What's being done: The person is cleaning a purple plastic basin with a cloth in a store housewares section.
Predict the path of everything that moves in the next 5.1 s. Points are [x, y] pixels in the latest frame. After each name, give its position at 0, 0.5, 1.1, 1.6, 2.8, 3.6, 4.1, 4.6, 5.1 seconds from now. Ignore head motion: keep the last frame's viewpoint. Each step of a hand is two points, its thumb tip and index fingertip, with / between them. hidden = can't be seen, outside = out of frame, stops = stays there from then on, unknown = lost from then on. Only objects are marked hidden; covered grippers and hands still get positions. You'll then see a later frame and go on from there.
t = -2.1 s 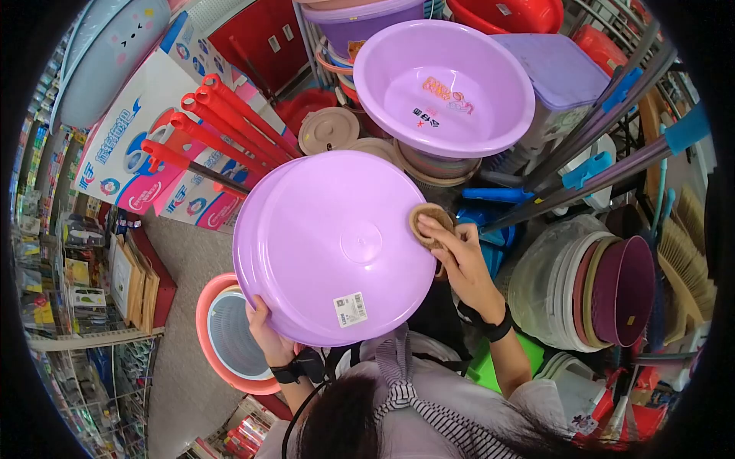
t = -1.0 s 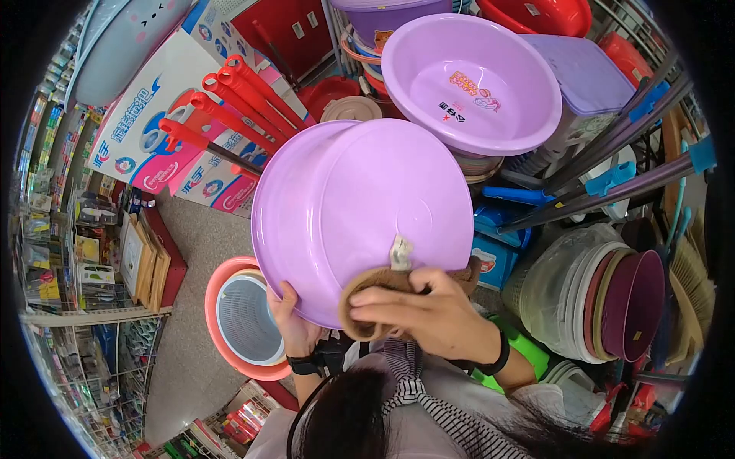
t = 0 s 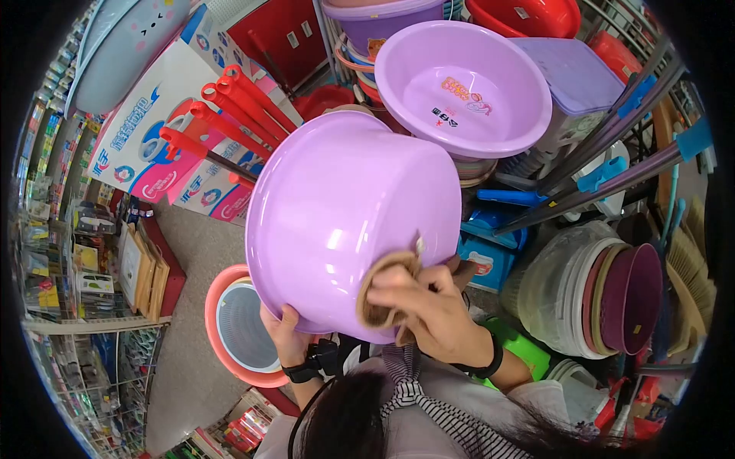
purple plastic basin: [350, 224] [350, 229] [344, 233] [340, 235] stops
brown cleaning cloth: [393, 287] [404, 248] [393, 244] [426, 245] [390, 237] [412, 210] [389, 223] [476, 216] [411, 189]
right hand: [406, 299]/[380, 271] [417, 265]/[404, 230] [400, 278]/[372, 257] [424, 225]/[405, 198] [398, 251]/[374, 230] [422, 215]/[410, 186] [401, 248]/[380, 220] [493, 192]/[498, 174] [415, 196]/[411, 183]

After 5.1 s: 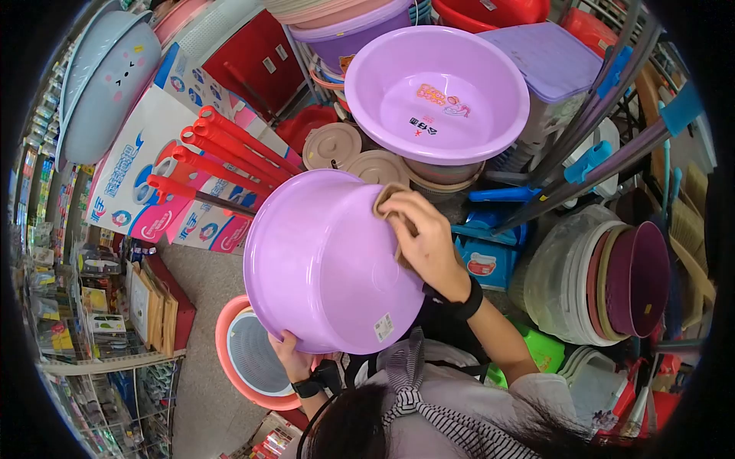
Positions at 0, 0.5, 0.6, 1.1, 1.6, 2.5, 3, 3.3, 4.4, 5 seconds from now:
brown cleaning cloth: [392, 209] [402, 207] [392, 206] [385, 207] [394, 201] [381, 211] [414, 221] [422, 234] [371, 229] [430, 248]
left hand: [282, 330]/[277, 306] [281, 327]/[278, 302] [282, 328]/[278, 303] [283, 328]/[277, 304] [281, 325]/[276, 301] [283, 325]/[282, 299] [277, 321]/[275, 297] [276, 320]/[274, 297] [290, 335]/[284, 304] [267, 315]/[269, 295]
right hand: [396, 215]/[390, 203] [397, 215]/[396, 194] [389, 217]/[387, 199] [389, 223]/[383, 211] [395, 214]/[390, 198] [386, 249]/[370, 214] [414, 246]/[404, 222] [428, 258]/[418, 231] [390, 236]/[353, 211] [435, 245]/[427, 222]

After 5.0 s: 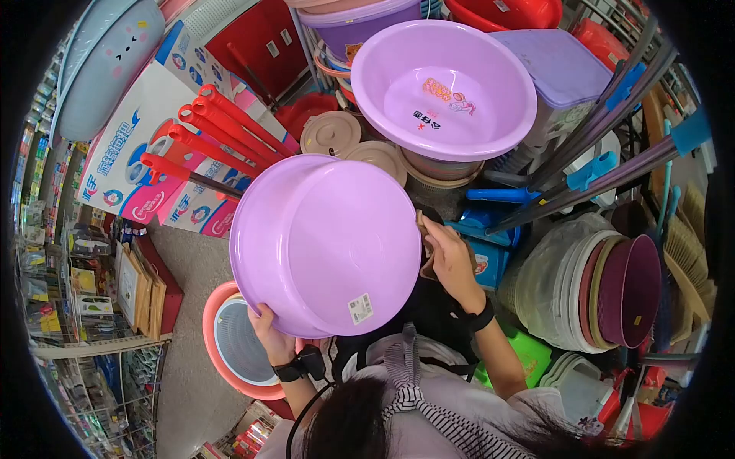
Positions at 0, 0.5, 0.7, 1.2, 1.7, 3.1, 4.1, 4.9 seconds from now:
brown cleaning cloth: [427, 243] [448, 253] [452, 268] [396, 273] [391, 300] [410, 287] [429, 254] [372, 193]
right hand: [433, 241]/[426, 217] [430, 270]/[425, 245] [430, 289]/[422, 264] [412, 269]/[399, 237] [366, 338]/[332, 325] [390, 336]/[356, 325] [430, 252]/[414, 229] [399, 232]/[370, 188]

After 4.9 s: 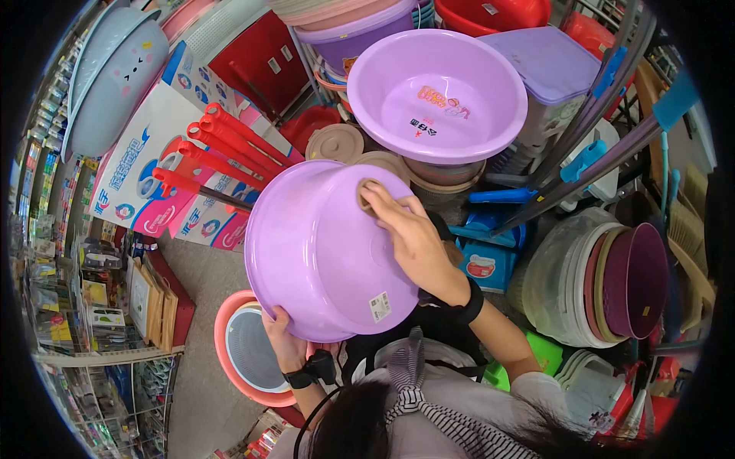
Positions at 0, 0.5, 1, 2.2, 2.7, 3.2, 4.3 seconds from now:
purple plastic basin: [333, 250] [336, 256] [372, 262] [343, 258] [359, 259] [369, 261] [366, 264]
brown cleaning cloth: [370, 197] [377, 229] [416, 194] [452, 297] [473, 293] [541, 321] [413, 271]
left hand: [274, 305]/[275, 283] [285, 323]/[281, 298] [326, 358]/[318, 331] [346, 355]/[371, 331] [361, 345]/[391, 325] [384, 343]/[413, 325] [311, 302]/[292, 281]
right hand: [398, 233]/[367, 192] [409, 263]/[371, 245] [439, 235]/[413, 198] [459, 250]/[442, 243] [485, 242]/[471, 243] [562, 293]/[572, 264] [395, 234]/[391, 214]

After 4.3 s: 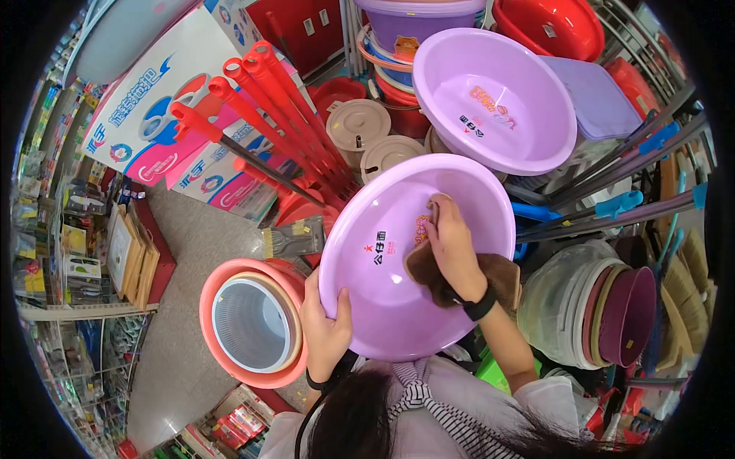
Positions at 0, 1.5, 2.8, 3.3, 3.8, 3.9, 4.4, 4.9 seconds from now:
purple plastic basin: [413, 257] [433, 260] [437, 271] [438, 269] [430, 268] [430, 268] [416, 264] [385, 269]
brown cleaning cloth: [448, 270] [457, 256] [459, 242] [427, 248] [469, 267] [470, 272] [528, 268] [565, 303]
left hand: [344, 289]/[326, 263] [359, 295]/[342, 262] [360, 290]/[346, 260] [363, 297]/[348, 265] [357, 295]/[344, 264] [355, 295]/[343, 266] [339, 295]/[324, 268] [309, 298]/[290, 273]
right hand: [435, 228]/[436, 208] [425, 233]/[408, 205] [462, 227]/[461, 194] [415, 248]/[392, 212] [513, 238]/[520, 211] [519, 250]/[523, 226] [577, 268]/[577, 247] [611, 346]/[660, 313]

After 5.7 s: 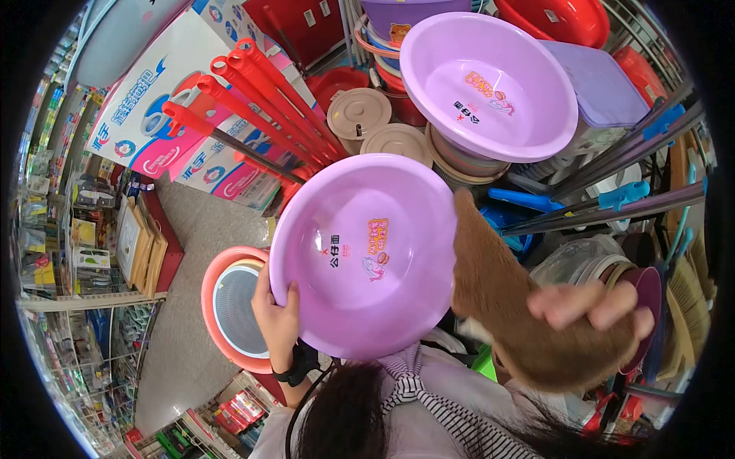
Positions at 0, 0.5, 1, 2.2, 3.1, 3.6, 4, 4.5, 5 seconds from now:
purple plastic basin: [363, 255] [365, 255] [368, 257] [373, 256] [329, 152] [349, 160] [365, 238] [363, 248] [366, 244]
brown cleaning cloth: [528, 316] [394, 232] [394, 249] [355, 290] [471, 299] [531, 281] [436, 251] [374, 204] [368, 219]
left hand: [293, 283]/[276, 257] [293, 282]/[276, 257] [299, 285]/[285, 258] [294, 280]/[280, 252] [247, 279]/[219, 258] [253, 280]/[213, 253] [297, 297]/[266, 259] [306, 293]/[286, 261] [302, 288]/[288, 260]
right hand: [615, 319]/[614, 293] [415, 226]/[413, 196] [393, 264]/[405, 237] [353, 298]/[359, 283] [506, 249]/[510, 219] [572, 235]/[567, 227] [442, 217]/[464, 205] [361, 212]/[359, 188] [342, 237]/[327, 223]

